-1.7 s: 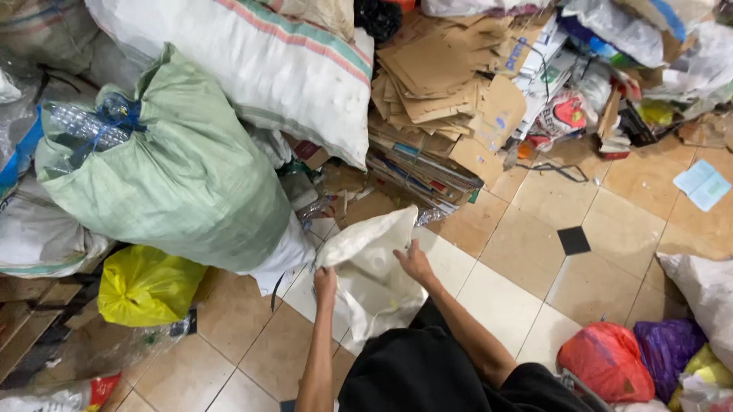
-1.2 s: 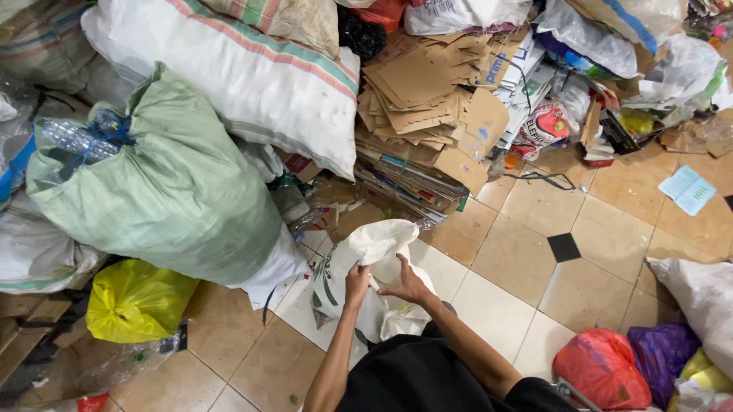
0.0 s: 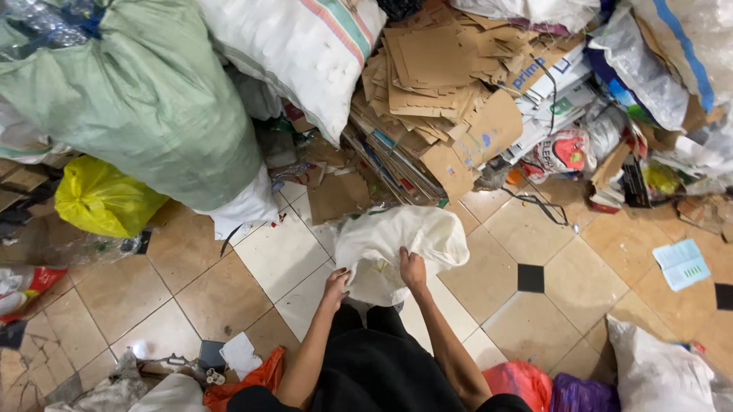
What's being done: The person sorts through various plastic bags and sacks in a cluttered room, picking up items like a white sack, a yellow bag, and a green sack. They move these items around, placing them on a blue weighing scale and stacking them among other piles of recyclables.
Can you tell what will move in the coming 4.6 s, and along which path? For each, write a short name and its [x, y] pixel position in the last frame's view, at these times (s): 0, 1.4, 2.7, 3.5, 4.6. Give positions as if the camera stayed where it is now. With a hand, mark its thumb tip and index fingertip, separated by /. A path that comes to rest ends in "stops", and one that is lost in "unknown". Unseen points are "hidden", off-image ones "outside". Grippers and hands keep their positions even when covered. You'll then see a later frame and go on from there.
white woven sack with green print: [395, 252] [270, 238] [456, 15] outside outside
left hand: [348, 271]/[345, 267] [251, 291]/[275, 275] [465, 97]/[446, 106] [572, 20]/outside [557, 7]/outside
right hand: [402, 246]/[406, 261] [273, 243]/[288, 251] [565, 57]/[553, 67] outside outside

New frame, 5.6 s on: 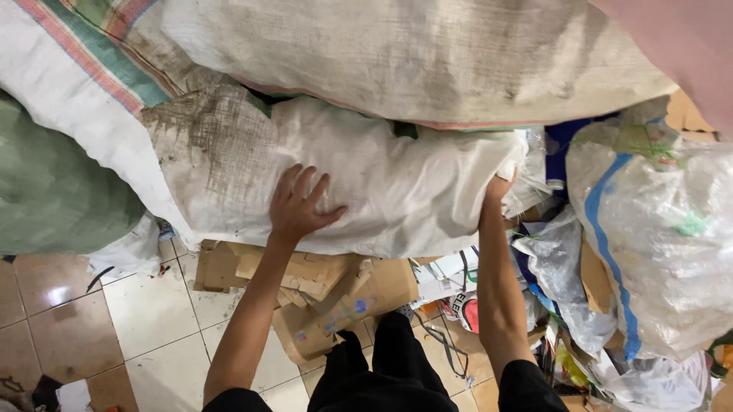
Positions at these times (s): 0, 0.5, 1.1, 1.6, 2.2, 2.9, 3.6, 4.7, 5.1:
white woven sack with green print: [332, 177] [338, 169] [342, 163] [335, 157] [332, 165] [342, 162] [365, 129] stops
left hand: [345, 202]/[324, 175] [325, 142]/[304, 120] [434, 213]/[432, 166] [455, 212]/[475, 169] [449, 218]/[467, 179] [452, 229]/[467, 189] [281, 349]/[241, 333] outside outside
right hand: [506, 157]/[504, 146] [509, 142]/[500, 130] [499, 164]/[484, 158] [470, 184]/[492, 176] [463, 243]/[483, 247] [475, 250]/[484, 255] [340, 304]/[362, 282] [74, 405]/[60, 377] outside

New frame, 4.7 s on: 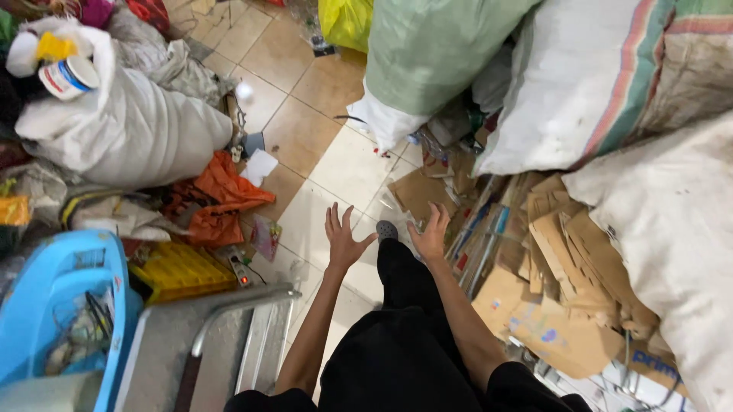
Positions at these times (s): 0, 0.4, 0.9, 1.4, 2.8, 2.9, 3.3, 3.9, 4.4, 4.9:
left hand: [377, 235]/[350, 206] [370, 147]/[343, 118] [296, 66]/[268, 44] [245, 2]/outside outside outside outside outside outside outside
right hand: [408, 222]/[431, 201] [378, 144]/[397, 118] [302, 63]/[317, 33] outside outside outside outside outside outside outside

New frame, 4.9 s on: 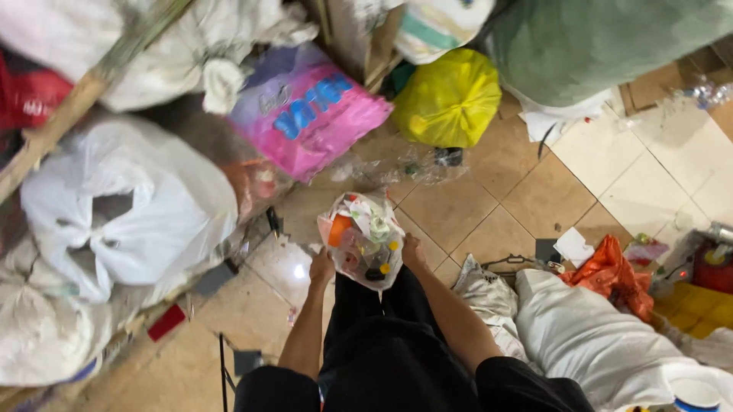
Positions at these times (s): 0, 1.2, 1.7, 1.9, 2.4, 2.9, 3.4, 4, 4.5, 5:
white and red printed bag of plastics: [364, 240] [533, 213] [590, 190] [610, 183] [657, 174] [724, 159] outside [654, 40] [638, 40] [643, 35]
left hand: [330, 249]/[327, 247] [588, 191]/[575, 198] [671, 149]/[658, 158] [706, 133]/[692, 140] outside outside outside outside outside outside
right hand: [404, 238]/[404, 238] [637, 282]/[628, 278] [715, 243]/[710, 239] outside/[726, 228] outside outside outside outside outside outside

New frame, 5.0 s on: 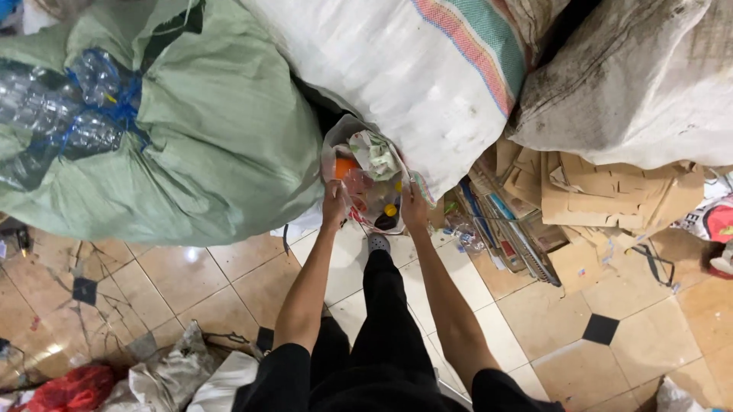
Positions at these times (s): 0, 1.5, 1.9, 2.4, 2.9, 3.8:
white and red printed bag of plastics: [365, 175] [374, 192] [368, 175] [358, 174] [353, 170] [350, 164]
left hand: [341, 185]/[340, 180] [364, 239]/[355, 217] [353, 208]/[356, 206] [354, 197]/[354, 192] [352, 190]/[339, 171] [357, 188]/[339, 169]
right hand: [405, 188]/[410, 182] [402, 217]/[414, 198] [400, 198]/[408, 177] [393, 217]/[398, 197] [374, 204]/[377, 180] [368, 201]/[373, 176]

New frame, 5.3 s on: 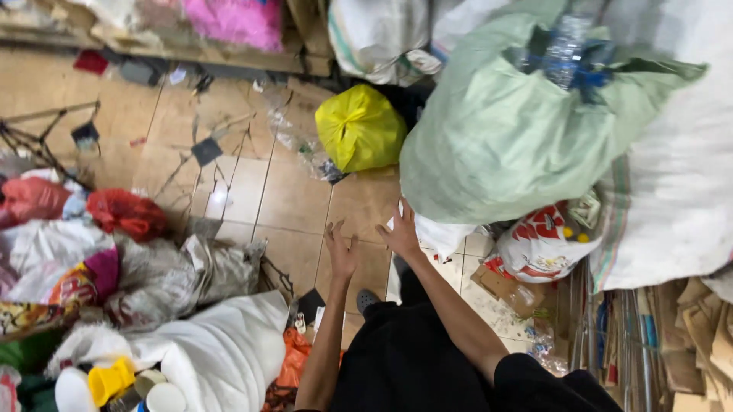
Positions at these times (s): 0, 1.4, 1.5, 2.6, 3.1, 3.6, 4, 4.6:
tied yellow plastic bag: [360, 128] [362, 113] [362, 113] [380, 215] [444, 345] outside outside outside
left hand: [356, 235]/[342, 219] [333, 137]/[324, 125] [332, 143]/[323, 132] [347, 191]/[339, 180] [423, 296]/[426, 268] [485, 373]/[503, 343] outside/[537, 406] outside
right hand: [377, 227]/[390, 200] [356, 128]/[355, 124] [358, 131]/[357, 128] [369, 218]/[373, 218] [454, 341]/[463, 349] outside outside outside

